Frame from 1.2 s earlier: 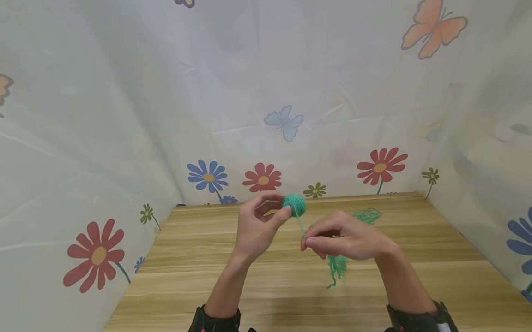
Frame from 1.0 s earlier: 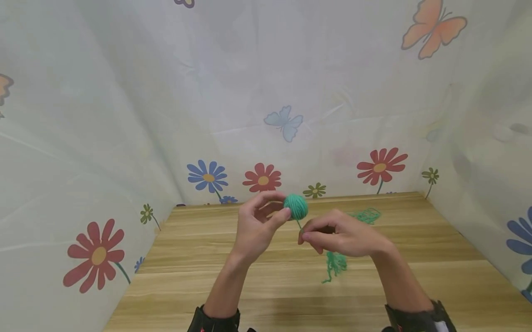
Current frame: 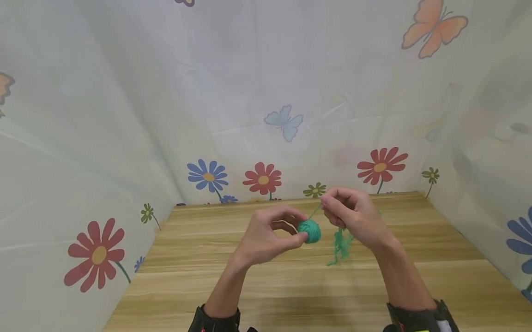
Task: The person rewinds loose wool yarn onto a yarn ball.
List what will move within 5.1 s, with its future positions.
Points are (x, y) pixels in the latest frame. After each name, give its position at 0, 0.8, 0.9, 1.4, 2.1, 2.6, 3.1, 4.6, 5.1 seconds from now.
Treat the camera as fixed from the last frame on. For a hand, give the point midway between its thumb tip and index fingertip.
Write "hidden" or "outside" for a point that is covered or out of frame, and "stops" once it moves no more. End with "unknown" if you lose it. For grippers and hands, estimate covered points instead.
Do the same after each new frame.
green yarn ball: (309, 231) (295, 209) (294, 207) (296, 209) (309, 233) (305, 226) (297, 211) (310, 235) (307, 229)
loose green yarn: (341, 244) (339, 257) (339, 258) (338, 258) (344, 246) (345, 245) (345, 257) (346, 251) (349, 239)
left hand: (309, 227) (294, 206) (294, 203) (293, 205) (307, 227) (307, 224) (297, 208) (309, 230) (308, 227)
right hand: (326, 206) (316, 235) (316, 238) (309, 237) (321, 217) (323, 218) (318, 237) (321, 219) (331, 208)

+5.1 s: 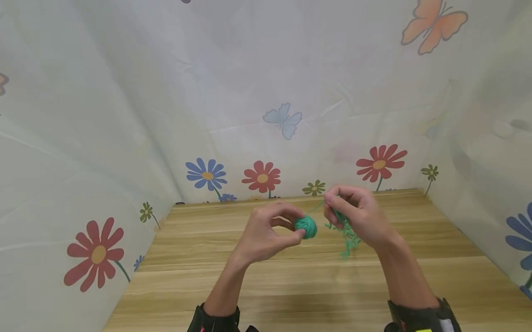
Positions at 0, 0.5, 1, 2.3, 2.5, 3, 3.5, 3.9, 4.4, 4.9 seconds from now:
green yarn ball: (306, 227) (298, 213) (293, 204) (310, 229) (307, 227) (300, 215) (295, 206) (294, 204) (303, 219) (310, 232)
loose green yarn: (348, 237) (342, 253) (340, 260) (343, 245) (347, 238) (339, 248) (334, 258) (336, 266) (339, 256) (345, 244)
left hand: (307, 225) (298, 211) (291, 201) (307, 224) (307, 223) (300, 213) (292, 203) (290, 200) (298, 213) (308, 225)
right hand: (330, 206) (318, 232) (315, 248) (323, 212) (328, 208) (321, 224) (311, 245) (310, 250) (313, 231) (323, 215)

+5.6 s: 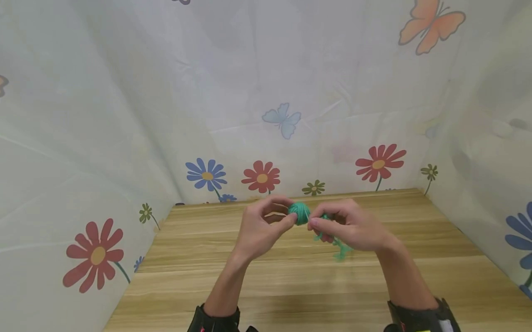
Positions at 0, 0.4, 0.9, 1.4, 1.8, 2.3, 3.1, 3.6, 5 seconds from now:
green yarn ball: (299, 214) (296, 208) (298, 205) (308, 223) (310, 229) (307, 215) (310, 227) (307, 222) (312, 229)
loose green yarn: (340, 247) (337, 255) (336, 262) (338, 254) (345, 242) (344, 240) (345, 239) (344, 245) (338, 258)
left hand: (298, 210) (294, 204) (293, 201) (302, 215) (306, 219) (310, 216) (313, 226) (312, 221) (311, 226)
right hand: (317, 226) (310, 239) (308, 247) (315, 227) (322, 216) (318, 208) (323, 206) (316, 218) (316, 229)

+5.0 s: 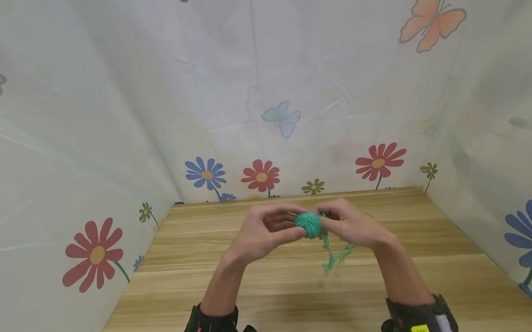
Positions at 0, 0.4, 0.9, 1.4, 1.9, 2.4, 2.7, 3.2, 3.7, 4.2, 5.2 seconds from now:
green yarn ball: (308, 225) (312, 235) (305, 222) (297, 209) (300, 208) (305, 225) (309, 235) (305, 227) (300, 217) (292, 202) (310, 233)
loose green yarn: (335, 254) (342, 245) (342, 244) (334, 256) (335, 263) (336, 255) (339, 248) (345, 238) (336, 255) (333, 262) (340, 253)
left hand: (307, 221) (312, 231) (308, 219) (300, 208) (298, 207) (305, 220) (309, 230) (308, 224) (302, 214) (293, 201) (309, 229)
right hand: (313, 225) (320, 216) (320, 220) (316, 242) (310, 245) (312, 229) (317, 219) (326, 208) (311, 229) (310, 250) (317, 219)

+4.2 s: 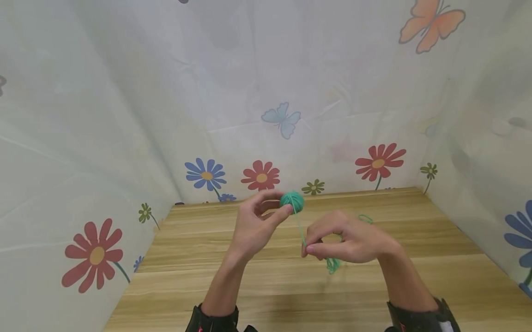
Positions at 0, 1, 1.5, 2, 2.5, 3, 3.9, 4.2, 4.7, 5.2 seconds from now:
green yarn ball: (292, 203) (310, 234) (306, 231) (300, 216) (295, 206) (302, 221) (305, 226) (301, 219) (295, 208) (298, 210)
loose green yarn: (333, 263) (340, 253) (345, 239) (338, 253) (339, 265) (337, 263) (348, 239) (343, 248) (337, 263) (335, 266)
left hand: (293, 202) (309, 229) (309, 228) (301, 213) (295, 203) (300, 216) (307, 221) (303, 215) (295, 205) (296, 207)
right hand: (310, 251) (317, 219) (327, 207) (315, 229) (314, 253) (311, 237) (331, 204) (320, 221) (314, 245) (309, 244)

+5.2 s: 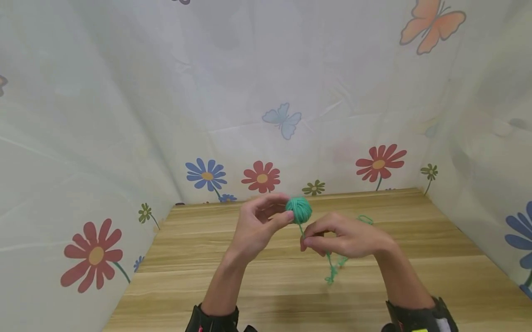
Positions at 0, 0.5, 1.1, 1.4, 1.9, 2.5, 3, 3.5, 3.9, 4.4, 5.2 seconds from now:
green yarn ball: (298, 210) (308, 231) (304, 230) (302, 226) (297, 210) (302, 218) (305, 229) (304, 232) (301, 224) (298, 213) (302, 217)
loose green yarn: (335, 266) (338, 259) (344, 243) (346, 244) (335, 262) (335, 265) (337, 259) (344, 245) (343, 244) (335, 254) (336, 256)
left hand: (296, 207) (306, 225) (307, 226) (304, 222) (297, 206) (298, 212) (303, 222) (305, 226) (302, 219) (298, 208) (298, 213)
right hand: (309, 244) (313, 228) (324, 212) (325, 214) (307, 239) (307, 242) (311, 224) (323, 211) (321, 216) (308, 234) (306, 235)

